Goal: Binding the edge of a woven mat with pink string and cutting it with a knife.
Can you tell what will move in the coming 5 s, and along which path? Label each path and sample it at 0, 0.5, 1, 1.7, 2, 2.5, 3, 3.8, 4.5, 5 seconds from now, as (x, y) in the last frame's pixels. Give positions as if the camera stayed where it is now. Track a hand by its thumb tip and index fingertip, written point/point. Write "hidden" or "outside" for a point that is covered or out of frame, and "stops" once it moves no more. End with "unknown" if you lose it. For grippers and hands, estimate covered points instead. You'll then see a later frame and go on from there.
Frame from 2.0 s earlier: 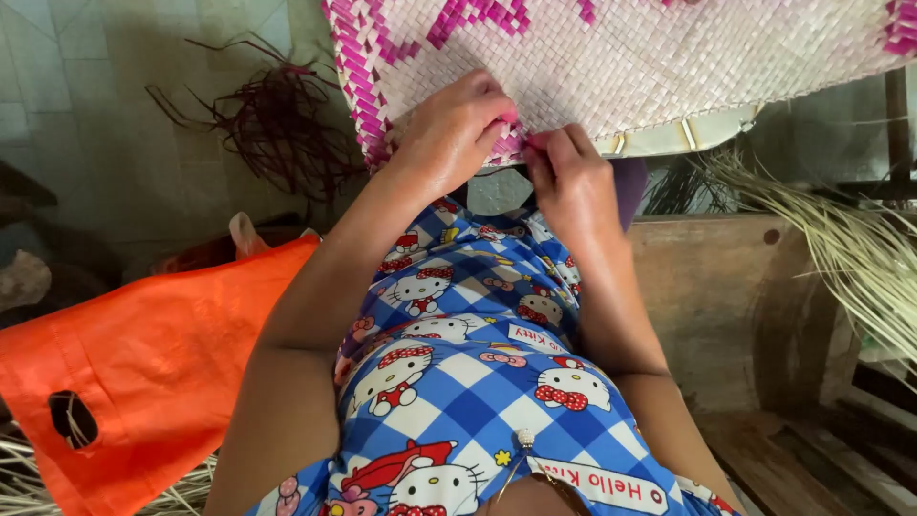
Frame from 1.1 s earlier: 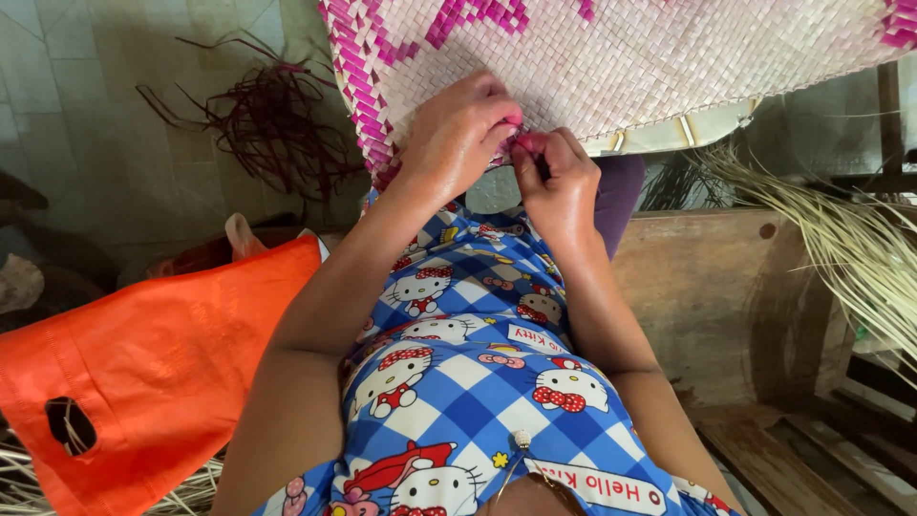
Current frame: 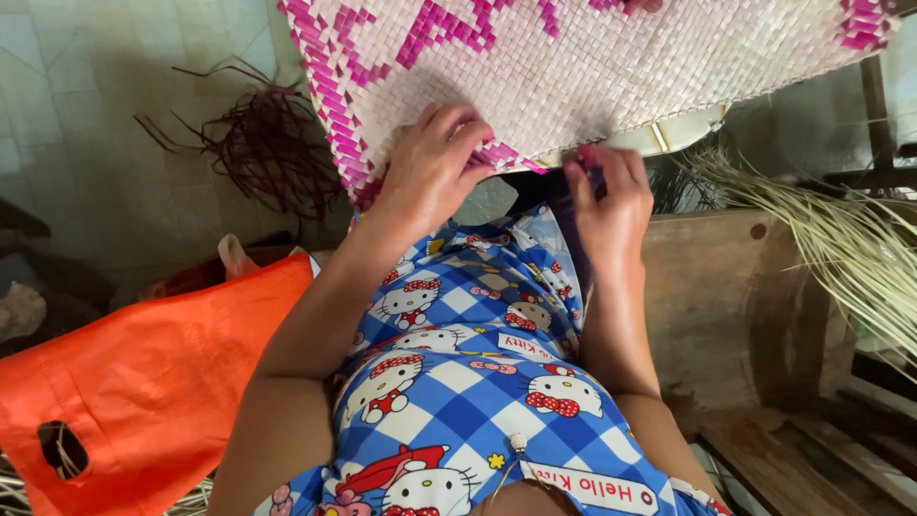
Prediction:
woven mat with pink lettering: (587, 69) (564, 75) (564, 78) (562, 76) (559, 76) stops
pink binding strip: (533, 166) (533, 166) (503, 180) (497, 178) (500, 177) (499, 174) (505, 184) (500, 202) (458, 157) (459, 157)
left hand: (491, 170)/(489, 138) (433, 142)/(440, 131) (439, 146)/(441, 132) (441, 150)/(438, 134) (440, 152)/(434, 136) (441, 132)/(431, 126) (426, 136)/(423, 133) (433, 151)/(433, 139) stops
right hand: (565, 166)/(581, 152) (515, 147)/(516, 132) (501, 217)/(519, 183) (517, 203)/(513, 198) (527, 197)/(525, 193) (528, 190)/(528, 186) (534, 199)/(532, 184) (479, 150)/(476, 142) stops

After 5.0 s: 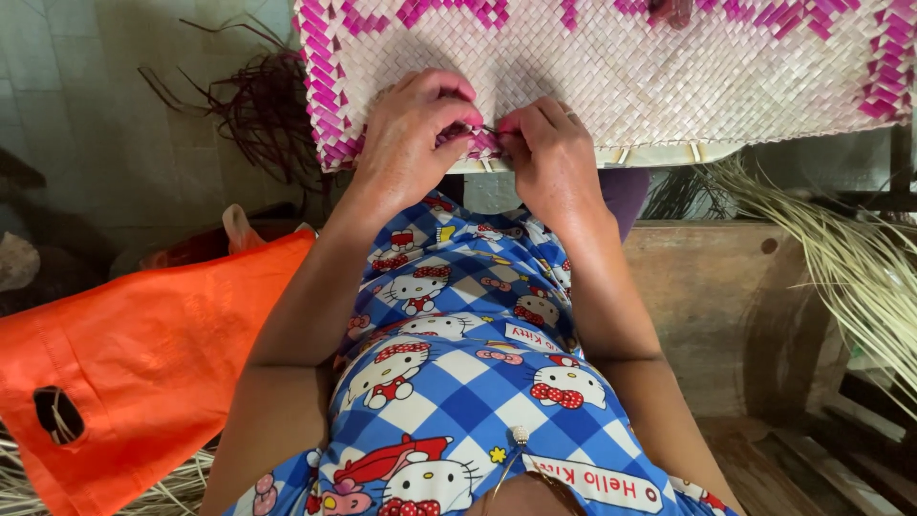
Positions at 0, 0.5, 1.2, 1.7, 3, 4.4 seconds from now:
woven mat with pink lettering: (602, 69) (599, 69) (597, 69) (599, 73) (565, 70) (582, 65)
pink binding strip: (490, 145) (488, 142) (530, 235) (527, 167) (576, 247) (658, 160)
long metal needle: (487, 130) (488, 125) hidden hidden (641, 168) (656, 83)
left hand: (466, 141)/(472, 128) (464, 130)/(477, 122) (468, 126)/(472, 126) (466, 128)/(468, 126) (473, 125)/(509, 111) (519, 149)/(509, 148)
right hand: (509, 142)/(505, 132) (502, 129)/(502, 121) (515, 173)/(526, 161) (536, 167)/(536, 169) (756, 172)/(706, 173) (525, 152)/(532, 161)

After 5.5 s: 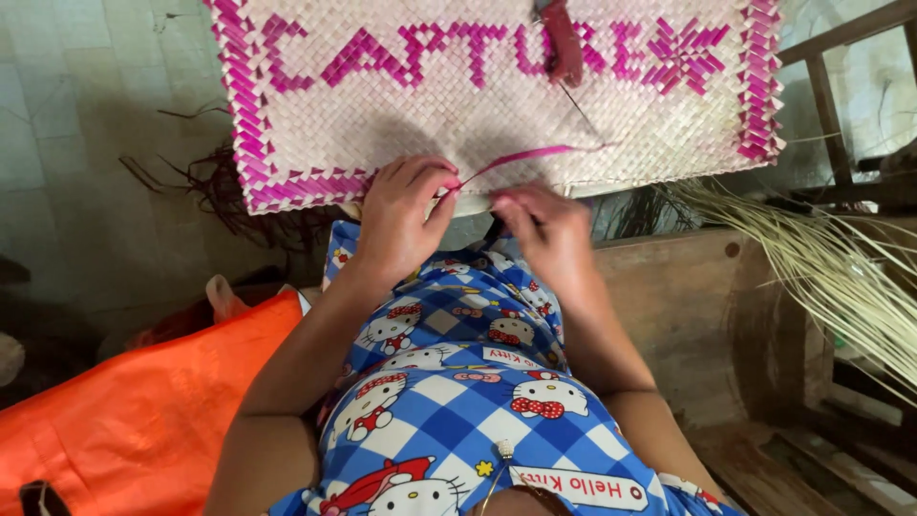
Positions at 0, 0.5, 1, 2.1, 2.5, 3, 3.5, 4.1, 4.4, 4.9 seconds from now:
pink binding strip: (523, 155) (518, 160) (539, 163) (500, 195) (506, 224) (513, 186) (545, 184) (563, 137) (556, 137) (538, 152)
long metal needle: (580, 112) (580, 112) (580, 112) (569, 96) (562, 142) hidden hidden hidden hidden hidden
left hand: (459, 187)/(454, 186) (467, 188)/(469, 169) (478, 182)/(472, 180) (478, 202)/(471, 208) (539, 153)/(536, 161) (526, 168)/(533, 166) (556, 156)/(561, 147) (541, 138)/(550, 137) (534, 142)/(546, 131) (514, 134)/(525, 132)
right hand: (492, 199)/(497, 206) (490, 161)/(484, 174) (483, 185)/(476, 171) (585, 129)/(577, 119) (571, 147)/(572, 126) (556, 130)/(568, 89) (561, 138)/(557, 127) (559, 144)/(566, 137) (561, 147)/(566, 145) (562, 175)/(560, 169)

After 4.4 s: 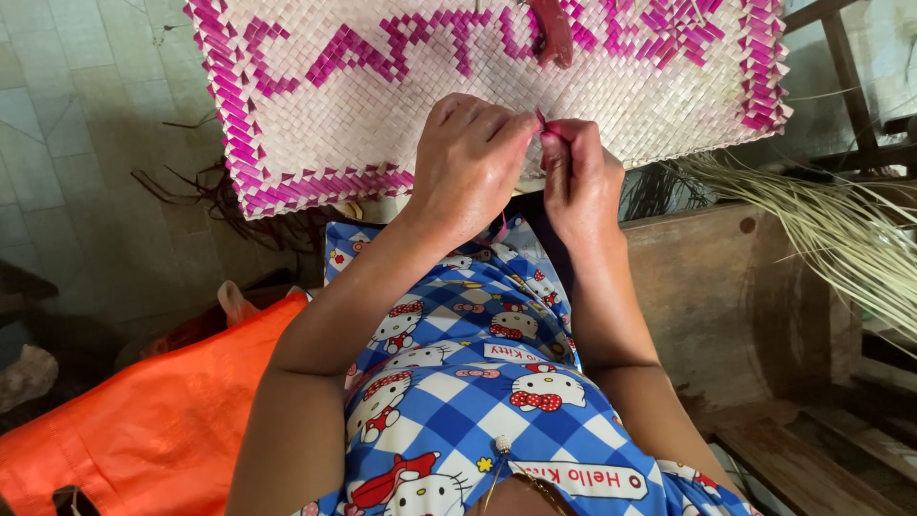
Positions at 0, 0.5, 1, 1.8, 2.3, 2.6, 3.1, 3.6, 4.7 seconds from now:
woven mat with pink lettering: (494, 79) (494, 79) (494, 79) (494, 79) (494, 79) (483, 99) (487, 103) (486, 100) (479, 103)
pink binding strip: (542, 126) (525, 143) (547, 154) (558, 154) (544, 204) (556, 171) (562, 160) (543, 226) (460, 225)
long metal needle: hidden hidden hidden (636, 155) (699, 174) (746, 163) (723, 135) hidden (463, 145)
left hand: (519, 133)/(530, 121) (500, 127)/(510, 123) (536, 177)/(543, 134) (558, 162)/(562, 168) (417, 162)/(429, 141) (435, 198)/(440, 188) (430, 202)/(440, 168) (451, 204)/(467, 195) (400, 201)/(383, 173)
right hand: (548, 136)/(553, 134) (552, 164)/(550, 159) (580, 154)/(576, 159) (580, 154)/(588, 144) (651, 158)/(667, 153) (696, 147)/(718, 152) (693, 129)/(701, 130) (620, 136)/(608, 150) (491, 180)/(490, 177)

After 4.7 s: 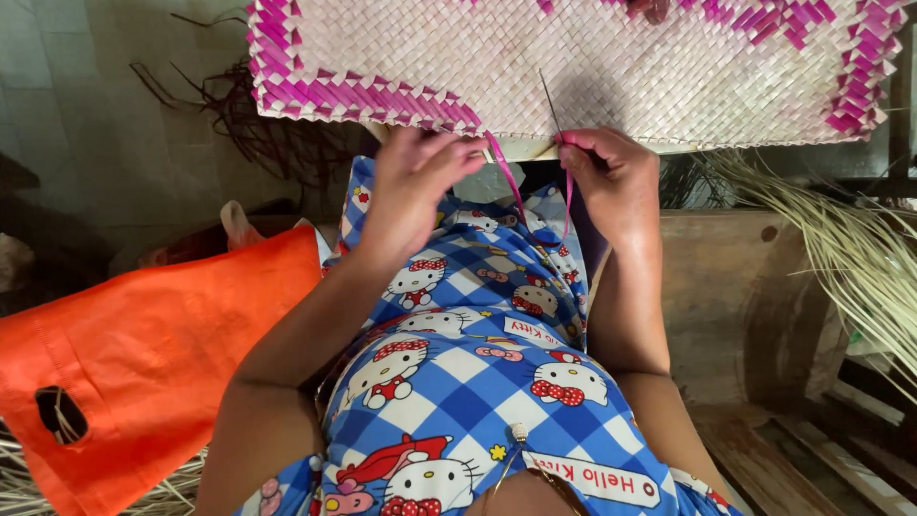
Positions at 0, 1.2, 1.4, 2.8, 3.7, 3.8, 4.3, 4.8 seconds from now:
long metal needle: (550, 105) (518, 165) (518, 163) (505, 152) (495, 147) stops
left hand: (456, 156)/(441, 122) (469, 138)/(479, 136) (471, 141)/(481, 139) (467, 131)/(462, 156) (468, 140)/(475, 136) (468, 140)/(475, 136) (470, 143)/(476, 150) (456, 136)/(473, 136)
right hand: (560, 151)/(560, 147) (544, 194)/(540, 191) (547, 193)/(541, 191) (521, 169)/(526, 170) (515, 167)/(517, 168) (514, 168)/(517, 167) (515, 170)/(517, 171) (515, 178)/(515, 174)

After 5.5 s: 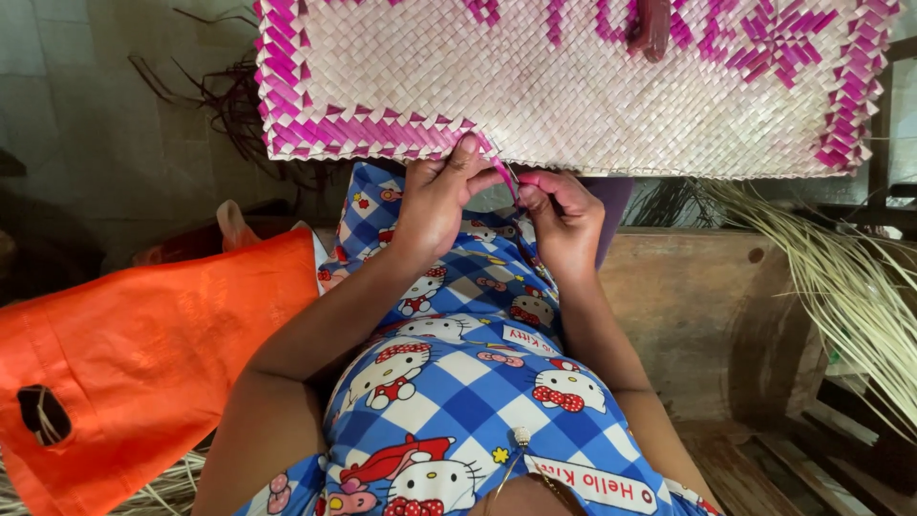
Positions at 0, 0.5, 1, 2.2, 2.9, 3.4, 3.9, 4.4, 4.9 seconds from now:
woven mat with pink lettering: (570, 79) (566, 82) (550, 77) (544, 66) (550, 68) (544, 64) (536, 68) (535, 74) (532, 75)
pink binding strip: (513, 193) (500, 205) (502, 189) (450, 174) (439, 142) (410, 82) (395, 76) stops
long metal needle: (503, 163) (500, 162) (459, 105) (427, 83) hidden hidden (454, 10) stops
left hand: (466, 147)/(484, 144) (468, 150)/(485, 159) (452, 136)/(465, 156) (426, 122)/(445, 145) (428, 121)/(444, 140) (428, 118)/(441, 131) (422, 118)/(436, 132) (419, 119)/(434, 137) (420, 123)/(430, 138)
right hand: (519, 185)/(521, 181) (513, 188)/(516, 196) (455, 99)/(455, 82) (443, 101)/(428, 86) (422, 52)/(424, 60) (423, 44)/(400, 41) (443, 117)/(433, 109) (453, 139)/(444, 126) (451, 129)/(444, 129)

